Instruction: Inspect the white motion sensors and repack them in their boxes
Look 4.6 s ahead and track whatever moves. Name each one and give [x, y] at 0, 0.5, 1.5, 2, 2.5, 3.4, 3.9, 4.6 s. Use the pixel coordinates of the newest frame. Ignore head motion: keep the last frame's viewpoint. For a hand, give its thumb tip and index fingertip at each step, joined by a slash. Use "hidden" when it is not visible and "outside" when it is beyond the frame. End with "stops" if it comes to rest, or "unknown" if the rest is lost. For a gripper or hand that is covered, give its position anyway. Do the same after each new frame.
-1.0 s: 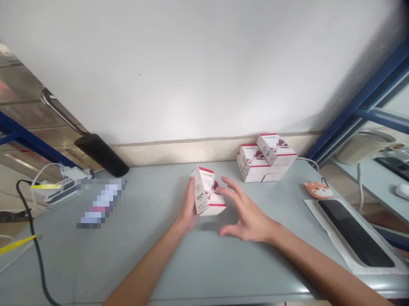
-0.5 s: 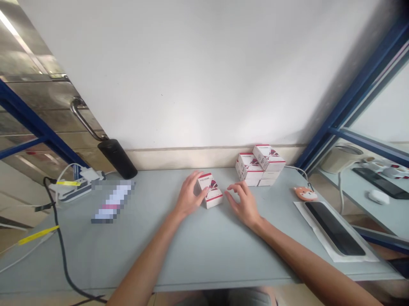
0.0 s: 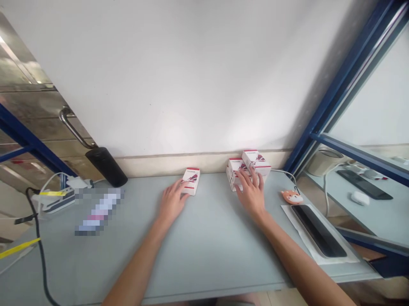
white and red sensor box: [236, 173] [223, 175] [213, 198] [218, 208] [217, 208] [219, 209] [217, 201] [211, 195]
small white mounting bracket: hidden hidden hidden hidden hidden [223, 213] [220, 206] [239, 182]
left hand: [186, 193]/[189, 183] [185, 191]/[186, 183] [209, 206]/[208, 188] [206, 210]/[215, 203] [213, 215]/[217, 200] [208, 211]/[214, 216] [216, 209]/[213, 202] [212, 204]/[207, 194]
right hand: [239, 184]/[236, 172] [229, 188]/[227, 179] [222, 208]/[219, 194] [238, 197]/[232, 196] [232, 189]/[229, 187] [227, 199]/[217, 195] [231, 198]/[222, 185] [238, 185]/[240, 184]

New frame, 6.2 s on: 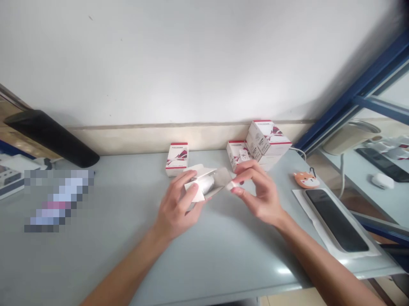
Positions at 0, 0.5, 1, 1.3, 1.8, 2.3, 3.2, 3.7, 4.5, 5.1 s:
white and red sensor box: [204, 185] [201, 186] [197, 186] [204, 192] [210, 184] [207, 183] [196, 189] [197, 185] [200, 170] [208, 164]
white motion sensor: [205, 183] [203, 184] [199, 186] [208, 193] hidden hidden [223, 173] [238, 167] [255, 164] [252, 171]
clear plastic bag: hidden hidden hidden hidden hidden hidden [227, 170] [236, 167] [251, 165] [247, 172]
left hand: [203, 195]/[202, 189] [201, 194]/[198, 189] [202, 194]/[193, 194] [209, 204]/[203, 197] [211, 198]/[213, 178] [203, 199]/[207, 190] [190, 196]/[194, 180] [195, 193]/[195, 179] [194, 188]/[195, 170] [191, 183]/[195, 166]
right hand: [233, 186]/[234, 185] [249, 159]/[249, 151] [237, 177]/[233, 165] [224, 189]/[211, 188] [231, 181]/[220, 178] [226, 186]/[223, 185] [239, 170]/[232, 165] [243, 167]/[237, 160] [272, 160]/[265, 159] [256, 169]/[258, 163]

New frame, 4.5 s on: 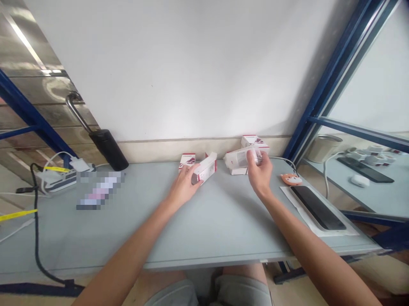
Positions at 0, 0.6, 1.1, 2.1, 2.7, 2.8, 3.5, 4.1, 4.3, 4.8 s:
white motion sensor: [242, 158] [239, 161] [233, 164] [218, 177] [216, 177] [215, 177] [207, 185] [203, 183] [204, 182] [212, 188]
clear plastic bag: [239, 159] [236, 162] [229, 167] [218, 175] [215, 169] [215, 168] [239, 142] [225, 144] [223, 144] [220, 146]
left hand: [200, 181]/[201, 167] [198, 178]/[201, 165] [192, 178]/[194, 162] [219, 183]/[218, 176] [211, 182]/[219, 179] [211, 182]/[219, 179] [205, 188]/[209, 180] [198, 177]/[209, 176] [197, 174]/[209, 174] [205, 185]/[214, 176]
right hand: [250, 152]/[250, 156] [240, 158]/[244, 157] [234, 161]/[234, 160] [225, 165]/[224, 164] [223, 157]/[227, 168] [225, 158]/[228, 168] [246, 146]/[250, 145] [213, 141]/[219, 131] [218, 145]/[217, 138] [219, 166]/[216, 175]

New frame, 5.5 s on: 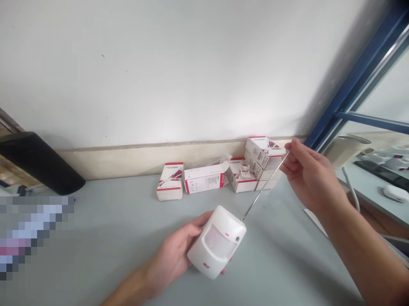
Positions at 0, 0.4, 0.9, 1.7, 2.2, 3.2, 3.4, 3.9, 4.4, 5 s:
white motion sensor: [217, 242] [206, 235] [199, 241] [202, 240] [198, 232] [193, 217] [194, 220] [196, 222] [190, 219] [196, 225]
clear plastic bag: [226, 161] [226, 161] [226, 161] [226, 161] [226, 161] [226, 161] [226, 161] [211, 161] [229, 173] [225, 176]
left hand: [201, 229]/[224, 218] [195, 219]/[218, 217] [191, 221]/[212, 231] [194, 226]/[216, 221] [190, 219]/[211, 219] [185, 209]/[202, 209] [185, 210]/[203, 212] [185, 215]/[206, 212] [181, 212]/[199, 212] [189, 216]/[208, 225]
right hand: [290, 140]/[292, 158] [291, 139]/[285, 153] [307, 135]/[300, 148] [305, 142]/[306, 157] [284, 150]/[288, 167] [230, 195]/[221, 183] [236, 173]/[231, 167] [230, 150]/[228, 153] [255, 159]/[251, 161] [254, 166]/[249, 167]

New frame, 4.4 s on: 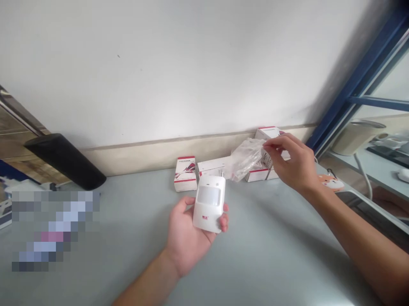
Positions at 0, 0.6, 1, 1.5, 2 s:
white motion sensor: [210, 203] [216, 207] [219, 210] [224, 206] [219, 195]
clear plastic bag: [246, 159] [242, 161] [241, 161] [242, 167] [223, 177]
left hand: [200, 198]/[217, 196] [209, 200]/[228, 207] [210, 198]/[233, 195] [212, 193]/[222, 181] [214, 194]/[216, 185]
right hand: [268, 147]/[264, 148] [267, 152]/[263, 154] [266, 155]/[262, 155] [266, 158]/[261, 160] [223, 197]/[219, 187]

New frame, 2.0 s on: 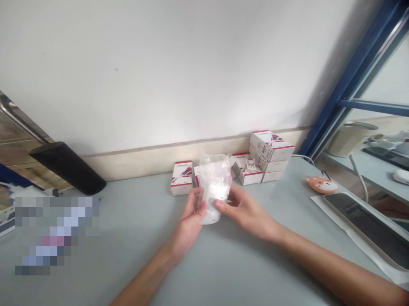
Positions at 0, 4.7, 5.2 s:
clear plastic bag: [215, 183] [213, 201] [214, 196]
left hand: [207, 199]/[210, 190] [218, 215]/[210, 195] [221, 216]/[210, 189]

